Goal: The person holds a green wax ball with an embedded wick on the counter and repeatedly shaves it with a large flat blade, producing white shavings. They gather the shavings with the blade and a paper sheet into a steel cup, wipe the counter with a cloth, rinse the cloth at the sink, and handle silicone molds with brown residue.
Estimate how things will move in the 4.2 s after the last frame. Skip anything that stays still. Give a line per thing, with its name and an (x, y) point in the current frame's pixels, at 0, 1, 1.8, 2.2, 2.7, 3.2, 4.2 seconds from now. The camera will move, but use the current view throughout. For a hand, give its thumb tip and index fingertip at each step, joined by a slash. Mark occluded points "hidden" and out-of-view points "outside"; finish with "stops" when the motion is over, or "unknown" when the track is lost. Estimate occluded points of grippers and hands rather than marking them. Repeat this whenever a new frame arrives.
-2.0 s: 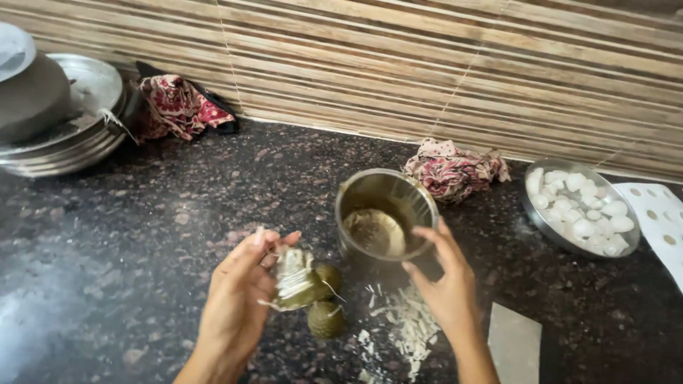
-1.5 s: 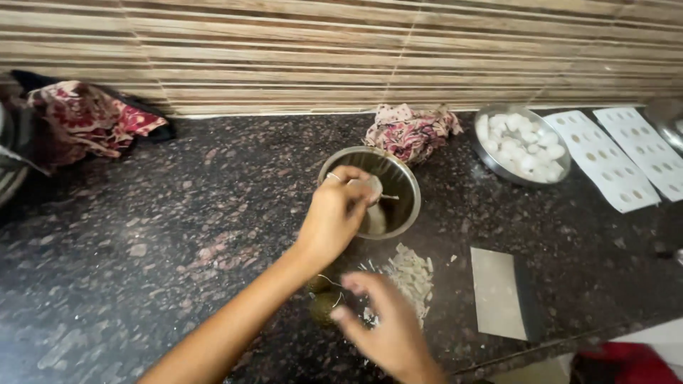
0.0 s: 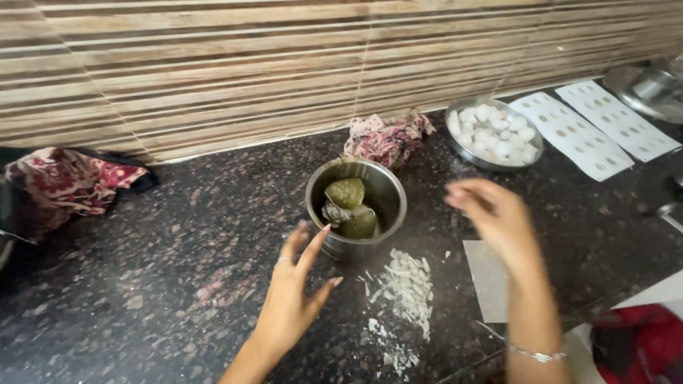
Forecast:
steel scraper with dark handle: (491, 281) (459, 254) (442, 283) (439, 286) (441, 207) (399, 167) (418, 149)
pile of white wax shavings: (404, 290) (404, 290) (426, 286) (438, 284) (416, 204) (377, 169) hidden
left hand: (338, 281)/(326, 226) (397, 324)/(352, 305) (416, 268)/(377, 259) (441, 265)/(421, 240) (338, 250)/(354, 235) (368, 175)/(351, 147) (419, 229)/(379, 197)
right hand: (457, 195)/(451, 187) (461, 235)/(464, 223) (424, 267)/(426, 241) (435, 265)/(437, 243) (438, 182)/(430, 165) (395, 148)/(403, 124) (403, 140)/(410, 108)

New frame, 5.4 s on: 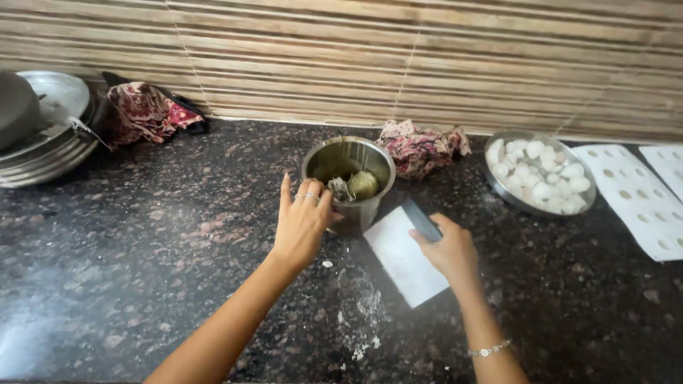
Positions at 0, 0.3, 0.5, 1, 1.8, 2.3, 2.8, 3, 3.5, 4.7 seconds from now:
steel scraper with dark handle: (411, 253) (377, 280) (408, 269) (387, 276) (382, 278) (400, 264) (389, 269) (395, 273) (397, 273) (347, 297)
left hand: (337, 211)/(326, 194) (337, 207)/(333, 191) (330, 211)/(331, 187) (325, 259)/(313, 230) (315, 274)/(300, 248) (331, 293)/(327, 263) (332, 283)/(327, 252) (326, 275)/(323, 246) (319, 274)/(316, 249) (338, 323)/(335, 274)
right hand: (409, 233)/(427, 221) (383, 256)/(399, 244) (407, 249)/(423, 235) (389, 255)/(410, 239) (387, 259)/(407, 246) (402, 245)/(424, 240) (391, 251)/(412, 244) (399, 253)/(412, 251) (400, 254)/(419, 245) (371, 297)/(352, 283)

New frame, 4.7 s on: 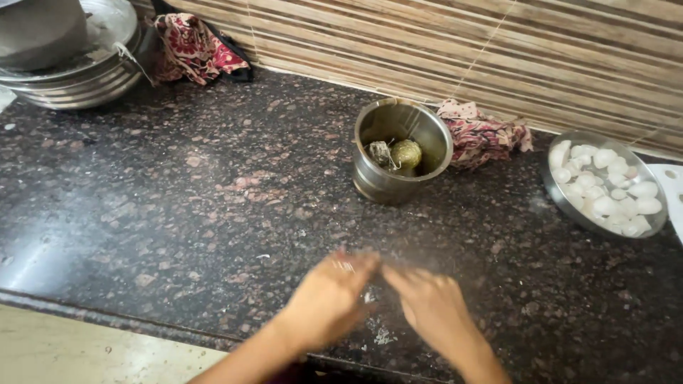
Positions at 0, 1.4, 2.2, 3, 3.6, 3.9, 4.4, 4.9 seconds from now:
steel scraper with dark handle: (382, 283) (418, 328) (412, 306) (408, 277) (430, 309) (419, 371) (411, 346) (405, 330)
left hand: (370, 308)/(375, 258) (398, 359)/(404, 325) (388, 322)/(400, 293) (376, 301)/(395, 264) (405, 335)/(416, 296) outside/(401, 363) outside/(397, 343) (396, 364)/(389, 327)
right hand: (405, 286)/(387, 268) (428, 368)/(414, 341) (421, 336)/(410, 316) (416, 305)/(404, 283) (447, 350)/(428, 321) outside/(418, 380) outside/(413, 359) (431, 366)/(404, 341)

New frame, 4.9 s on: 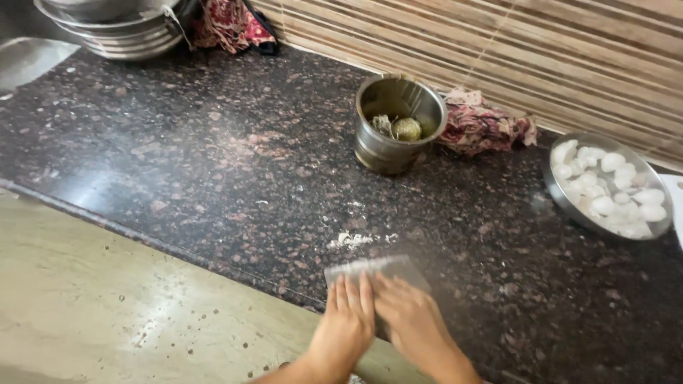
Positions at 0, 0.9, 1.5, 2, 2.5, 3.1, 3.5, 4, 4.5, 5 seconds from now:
steel scraper with dark handle: (374, 281) (371, 266) (380, 264) (426, 153) (430, 84) (461, 75) (442, 80) (481, 58) (489, 57) (440, 69)
left hand: (362, 313)/(359, 276) (383, 234)/(397, 217) (342, 182)/(394, 187) (299, 93)/(378, 94) (393, 40)/(401, 54) (404, 58)/(415, 58) (414, 56)/(425, 59) (390, 125)/(396, 127) (415, 80)/(423, 95) (396, 36)/(412, 79)
right hand: (392, 315)/(370, 288) (376, 290)/(350, 267) (379, 284)/(357, 270) (456, 164)/(422, 155) (437, 89)/(443, 84) (472, 77)/(486, 62) (453, 78)/(466, 63) (496, 60)/(513, 43) (493, 58)/(511, 47) (462, 56)/(478, 49)

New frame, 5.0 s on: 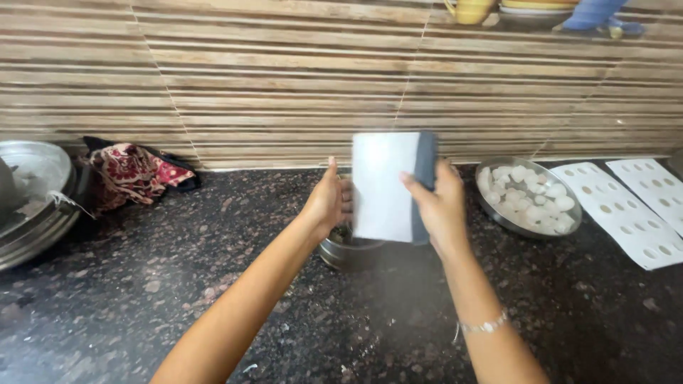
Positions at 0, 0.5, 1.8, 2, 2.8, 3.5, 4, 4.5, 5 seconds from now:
steel scraper with dark handle: (393, 187) (406, 187) (387, 193) (393, 188) (385, 206) (490, 295) (365, 361) (390, 308) (424, 204)
left hand: (332, 159)/(355, 181) (336, 156)/(361, 179) (329, 163)/(366, 184) (318, 161)/(353, 178) (326, 156)/(356, 166) (338, 319)/(310, 283) (358, 320)/(325, 290) (288, 248)/(303, 207) (410, 209)/(386, 159)
right hand: (409, 174)/(418, 162) (416, 172)/(430, 166) (386, 180)/(393, 163) (403, 169)/(418, 148) (385, 194)/(392, 174) (492, 276)/(502, 262) (357, 328)/(363, 310) (393, 278)/(395, 263) (427, 183)/(443, 171)

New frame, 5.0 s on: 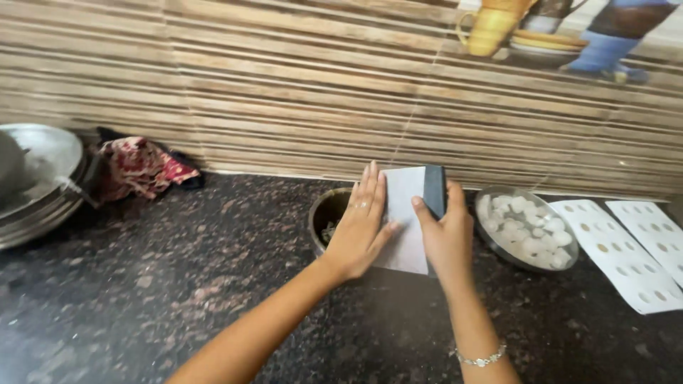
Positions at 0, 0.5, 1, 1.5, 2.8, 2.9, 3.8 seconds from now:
steel scraper with dark handle: (409, 218) (403, 198) (402, 197) (443, 199) (552, 355) (569, 373) (569, 373)
pink patterned cloth: (443, 193) (443, 193) (443, 193) (443, 193) (443, 193) (443, 193) (461, 304)
left hand: (398, 222)/(379, 173) (404, 242)/(384, 188) (411, 249)/(381, 193) (396, 234)/(384, 200) (329, 328)/(335, 283) (301, 358)/(315, 326) (334, 329)/(302, 301)
right hand: (417, 200)/(435, 189) (419, 185)/(438, 175) (418, 183)/(437, 172) (449, 185)/(467, 173) (554, 340)/(562, 321) (518, 296)/(533, 265) (440, 302)/(433, 277)

